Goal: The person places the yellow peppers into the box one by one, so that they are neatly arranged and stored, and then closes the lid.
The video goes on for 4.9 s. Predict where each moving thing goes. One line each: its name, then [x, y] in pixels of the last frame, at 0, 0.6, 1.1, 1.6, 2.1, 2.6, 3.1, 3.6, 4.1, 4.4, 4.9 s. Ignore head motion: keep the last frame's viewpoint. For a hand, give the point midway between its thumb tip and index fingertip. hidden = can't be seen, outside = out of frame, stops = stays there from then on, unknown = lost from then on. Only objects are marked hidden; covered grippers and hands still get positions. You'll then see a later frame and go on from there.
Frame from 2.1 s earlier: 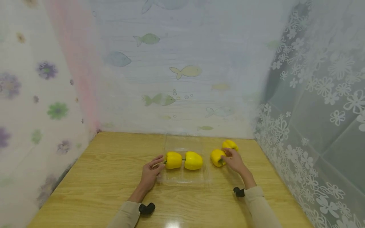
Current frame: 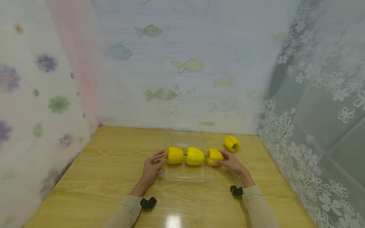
yellow bell pepper: [214, 157] [217, 157] [218, 157] [220, 155] [220, 154] [220, 153] [220, 152] [219, 150] [214, 153] [210, 157] [200, 161]
right hand: [215, 156] [217, 155] [217, 156] [220, 154] [219, 153] [220, 152] [220, 152] [219, 151] [213, 155] [209, 158] [199, 161]

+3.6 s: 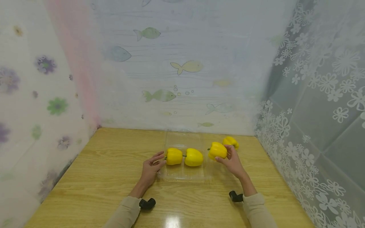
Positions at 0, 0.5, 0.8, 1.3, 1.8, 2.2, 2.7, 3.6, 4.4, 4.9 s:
yellow bell pepper: [218, 151] [213, 153] [208, 157] [198, 162] [192, 163] [189, 162] [186, 162] [177, 166] stops
right hand: [218, 151] [212, 155] [207, 159] [198, 162] [192, 162] [188, 162] [185, 162] [176, 164] stops

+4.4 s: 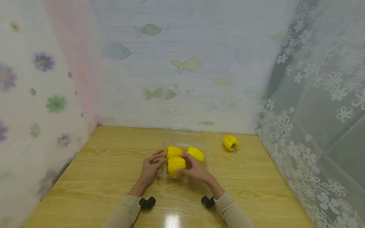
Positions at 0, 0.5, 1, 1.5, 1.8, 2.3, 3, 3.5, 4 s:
right hand: [177, 163] [176, 165] [176, 165] [176, 165] [175, 165] [175, 165] [180, 163] [193, 154] [207, 149]

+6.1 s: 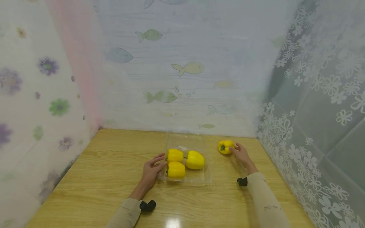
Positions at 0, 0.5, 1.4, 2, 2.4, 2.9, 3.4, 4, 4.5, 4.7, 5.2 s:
yellow bell pepper: [226, 147] [227, 148] [225, 148] [225, 149] [225, 150] [226, 148] [223, 146] [216, 146] [210, 149] [208, 150] [202, 158]
right hand: [231, 145] [229, 147] [225, 148] [226, 150] [227, 150] [227, 149] [223, 148] [217, 147] [208, 150] [206, 151] [200, 158]

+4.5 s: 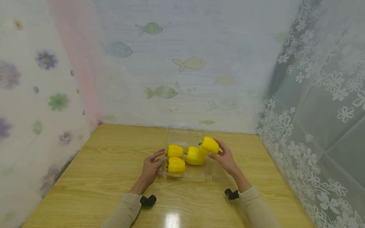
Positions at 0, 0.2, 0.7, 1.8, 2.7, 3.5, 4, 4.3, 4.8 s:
yellow bell pepper: [210, 146] [208, 147] [202, 154] [196, 163] [193, 167] stops
right hand: [208, 146] [206, 147] [200, 154] [194, 162] [192, 165] [194, 163] stops

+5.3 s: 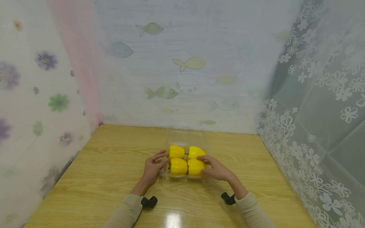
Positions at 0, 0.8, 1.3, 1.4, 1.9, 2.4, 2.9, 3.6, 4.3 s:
right hand: [197, 165] [197, 165] [203, 156] [205, 154] [210, 146] [207, 143] [204, 143] [203, 140] [204, 136]

